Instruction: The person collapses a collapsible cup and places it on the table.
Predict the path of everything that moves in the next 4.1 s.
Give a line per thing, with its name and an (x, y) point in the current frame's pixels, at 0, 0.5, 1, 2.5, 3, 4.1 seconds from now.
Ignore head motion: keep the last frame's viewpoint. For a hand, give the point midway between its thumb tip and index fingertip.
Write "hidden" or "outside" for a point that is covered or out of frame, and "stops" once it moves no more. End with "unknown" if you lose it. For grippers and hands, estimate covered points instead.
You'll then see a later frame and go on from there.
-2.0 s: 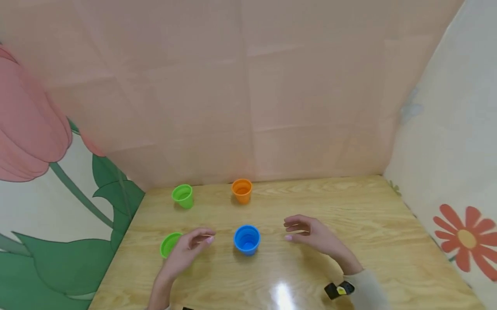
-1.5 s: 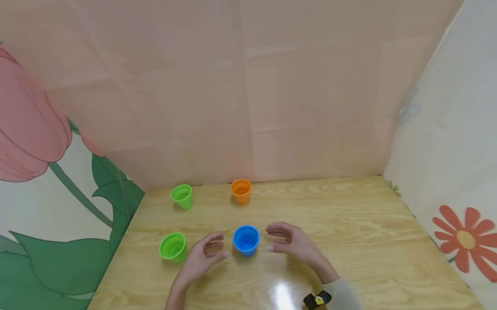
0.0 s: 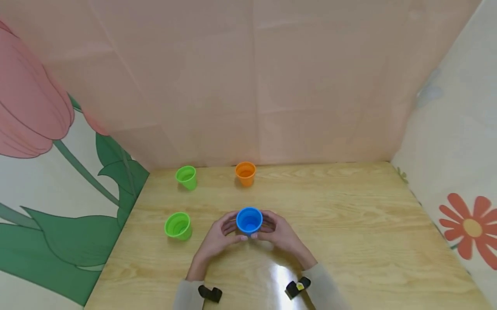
blue collapsible cup: (249, 221) (249, 222) (250, 222) (280, 210) (280, 208) (277, 216)
left hand: (253, 225) (256, 224) (258, 224) (287, 210) (287, 208) (283, 211)
right hand: (262, 224) (263, 224) (263, 225) (294, 212) stops

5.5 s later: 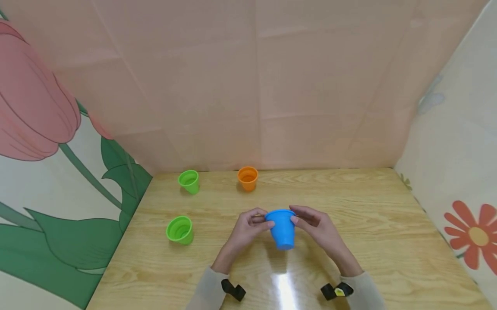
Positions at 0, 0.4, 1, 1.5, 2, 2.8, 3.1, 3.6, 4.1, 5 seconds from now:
left hand: (282, 221) (280, 222) (280, 219) (281, 217) (279, 218) (282, 224) (282, 224) (282, 228) (281, 232) (279, 227)
right hand: (301, 213) (299, 214) (297, 216) (296, 216) (295, 220) (296, 228) (297, 229) (296, 231) (296, 233) (297, 227)

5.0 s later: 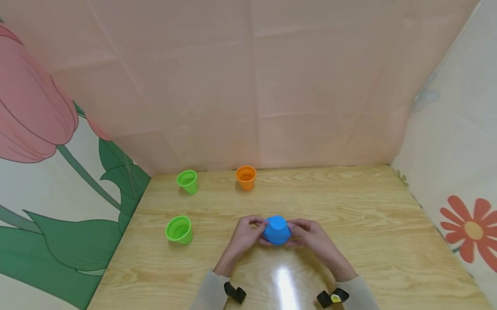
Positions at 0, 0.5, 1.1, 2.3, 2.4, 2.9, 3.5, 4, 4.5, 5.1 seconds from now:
left hand: (278, 225) (275, 223) (278, 225) (278, 230) (278, 231) (280, 231) (285, 233) stops
right hand: (295, 225) (294, 227) (295, 226) (288, 231) (287, 231) (290, 231) (295, 231) (293, 235) stops

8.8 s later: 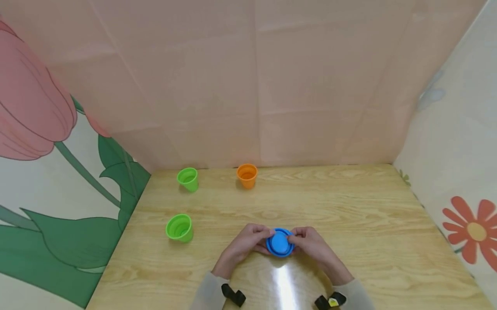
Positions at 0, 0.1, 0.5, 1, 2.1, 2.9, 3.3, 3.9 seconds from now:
blue collapsible cup: (280, 243) (279, 243) (281, 243) (279, 242) (282, 233) stops
right hand: (295, 240) (296, 239) (295, 237) (293, 238) (299, 228) (294, 230) (292, 234) (291, 232)

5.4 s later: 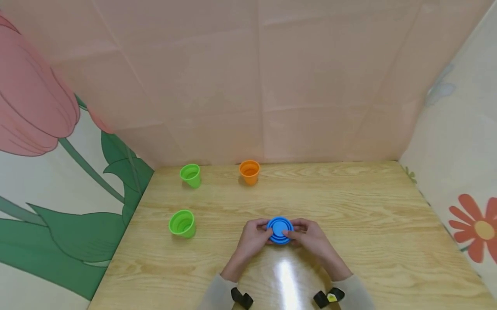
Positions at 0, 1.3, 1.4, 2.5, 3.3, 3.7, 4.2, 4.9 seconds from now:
blue collapsible cup: (280, 230) (274, 231) (273, 231) (272, 231) (263, 230) (258, 228) (253, 228) (254, 229)
left hand: (283, 227) (275, 228) (273, 228) (270, 229) (264, 227) (258, 224) (255, 227) (254, 228)
right hand: (294, 229) (293, 227) (292, 226) (285, 231) (282, 228) (277, 228) (272, 228) (273, 228)

